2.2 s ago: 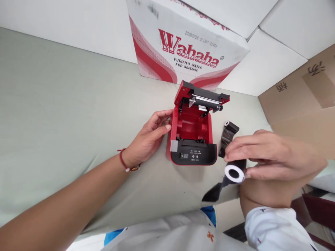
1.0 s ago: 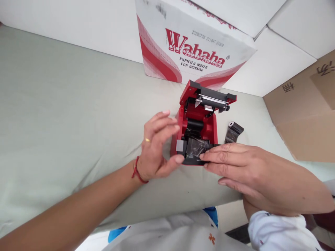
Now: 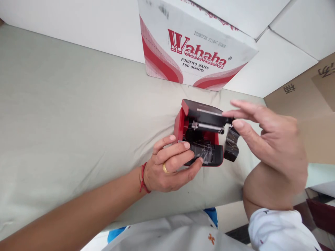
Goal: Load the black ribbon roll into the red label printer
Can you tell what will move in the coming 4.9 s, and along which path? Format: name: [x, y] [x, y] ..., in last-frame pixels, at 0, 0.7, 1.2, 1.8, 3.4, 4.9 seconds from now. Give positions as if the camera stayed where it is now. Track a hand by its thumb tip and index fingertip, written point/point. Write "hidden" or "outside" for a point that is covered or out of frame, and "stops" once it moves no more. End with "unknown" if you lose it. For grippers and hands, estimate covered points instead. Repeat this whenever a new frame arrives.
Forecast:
black ribbon roll with white core: [195, 135] hidden hidden hidden [223, 135] hidden
black ribbon roll with white core: [233, 134] [233, 134] [233, 134] [233, 134] [233, 134] [209, 131]
left hand: [188, 160]/[202, 171] [182, 157]/[192, 131] [182, 147]/[186, 131] [181, 146]/[173, 106] [183, 146]/[181, 113] [183, 146]/[181, 113]
right hand: [231, 122]/[222, 107] [222, 142]/[211, 144] [226, 163]/[207, 161] [226, 168]/[211, 174] [229, 126]/[227, 114] [213, 135]/[201, 126]

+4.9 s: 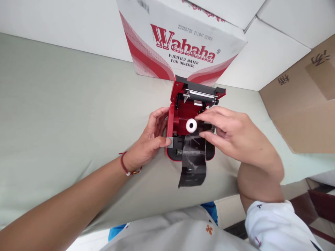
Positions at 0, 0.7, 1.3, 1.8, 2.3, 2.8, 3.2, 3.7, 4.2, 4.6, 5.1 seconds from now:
black ribbon roll with white core: [198, 126] [185, 122] [186, 123] [186, 123] [186, 123] [186, 123] [186, 123] [186, 123] [186, 123] [186, 123] [186, 129]
left hand: [173, 143]/[170, 110] [173, 141]/[170, 110] [176, 162]/[182, 146] [176, 164]/[189, 162] [172, 160]/[188, 162] [175, 159]/[187, 163] [162, 138]/[164, 128] [171, 142]/[163, 105] [172, 142]/[164, 102] [174, 142]/[173, 109] [173, 142]/[172, 111]
right hand: [202, 130]/[191, 122] [189, 122]/[181, 117] [212, 168]/[195, 167] [224, 105]/[220, 76] [213, 137]/[203, 135] [203, 135]/[207, 144] [204, 162]/[186, 153] [204, 182]/[189, 176] [204, 177]/[188, 175] [195, 148]/[192, 141] [209, 124]/[204, 131]

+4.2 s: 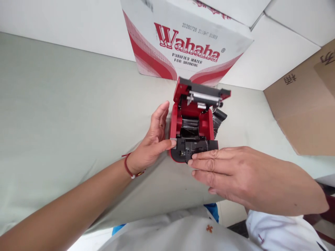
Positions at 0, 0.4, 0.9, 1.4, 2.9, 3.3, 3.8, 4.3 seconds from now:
black ribbon roll with white core: [220, 115] [220, 115] [220, 115] [220, 115] [196, 124] [190, 122] stops
black ribbon roll with white core: [190, 124] [190, 124] [190, 130] [245, 123] hidden [244, 124] stops
left hand: [176, 143]/[167, 103] [177, 143]/[176, 110] [176, 143]/[175, 111] [176, 144]/[175, 111] [178, 143]/[176, 111] [178, 143]/[176, 111] [177, 157]/[178, 133] [181, 167]/[197, 167]
right hand: [208, 180]/[192, 177] [199, 149]/[195, 142] [214, 127]/[208, 133] [268, 114]/[264, 116] [201, 127]/[188, 117] [195, 119]/[188, 109] [220, 174]/[199, 172] [222, 126]/[203, 105]

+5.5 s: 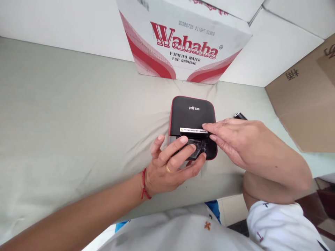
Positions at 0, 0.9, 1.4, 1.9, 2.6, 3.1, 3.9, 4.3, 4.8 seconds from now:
black ribbon roll with white core: [189, 121] [189, 121] [189, 121] [189, 121] [191, 126] [223, 123] [220, 120] stops
black ribbon roll with white core: [240, 117] [240, 117] [240, 117] [240, 117] [240, 117] [240, 117] [240, 121] [224, 147] [193, 118]
left hand: [194, 154]/[202, 162] [175, 151]/[178, 132] [173, 144]/[169, 106] [174, 143]/[164, 102] [175, 143]/[174, 109] [174, 143]/[172, 107] [174, 143]/[172, 108] [174, 143]/[173, 108] [176, 142]/[174, 108]
right hand: [215, 133]/[204, 128] [212, 154]/[196, 149] [222, 167]/[199, 169] [214, 166]/[199, 169] [208, 123]/[195, 128] [273, 89]/[270, 110] [236, 122]/[236, 121] [229, 151]/[209, 147] [192, 121]/[183, 110]

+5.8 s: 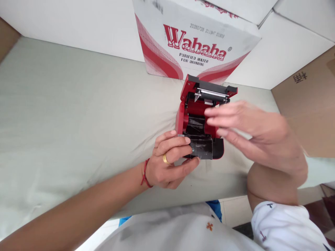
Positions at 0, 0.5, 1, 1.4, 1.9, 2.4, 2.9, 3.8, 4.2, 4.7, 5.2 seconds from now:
black ribbon roll with white core: [228, 121] [228, 121] [228, 121] [228, 121] [228, 121] [228, 121] [228, 121] [228, 121] [228, 121] [227, 123] [290, 227]
black ribbon roll with white core: [196, 123] [196, 123] [196, 123] [196, 123] [196, 123] [196, 123] [197, 122] [247, 129] [245, 126] [252, 121] [252, 121]
left hand: [186, 163]/[201, 168] [185, 157]/[197, 167] [186, 161]/[198, 165] [184, 164]/[193, 159] [181, 142]/[172, 101] [180, 141]/[175, 102] [181, 140]/[181, 108] stops
right hand: [220, 130]/[200, 127] [217, 132]/[206, 131] [212, 133]/[212, 140] [208, 169]/[188, 154] [213, 172]/[189, 159] [210, 169]/[190, 158] [199, 146]/[199, 140] [277, 112]/[276, 115] [238, 116]/[235, 114] [225, 126]/[224, 125] [268, 200]/[243, 208]

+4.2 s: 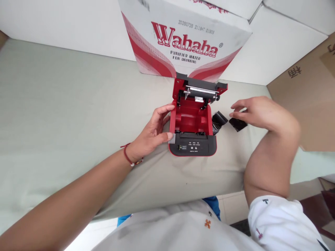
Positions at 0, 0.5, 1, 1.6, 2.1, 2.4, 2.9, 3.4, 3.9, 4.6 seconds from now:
black ribbon roll with white core: [219, 119] [218, 120] [264, 219] [191, 128] [190, 118] stops
black ribbon roll with white core: [238, 123] [242, 117] stops
left hand: [173, 137]/[175, 108] [174, 137]/[175, 108] [174, 138]/[175, 108] [175, 137]/[175, 108] [175, 137]/[176, 108] [175, 137]/[176, 109] [184, 162]/[195, 160] [183, 155]/[197, 164] [182, 153]/[192, 161] [170, 136]/[168, 111]
right hand: [232, 113]/[230, 111] [220, 124]/[219, 122] [256, 194]/[232, 203] [197, 132]/[189, 126] [197, 115]/[189, 107] [203, 150]/[189, 144] [214, 161]/[199, 159] [208, 103]/[201, 83] [214, 135]/[205, 137] [233, 156]/[206, 163]

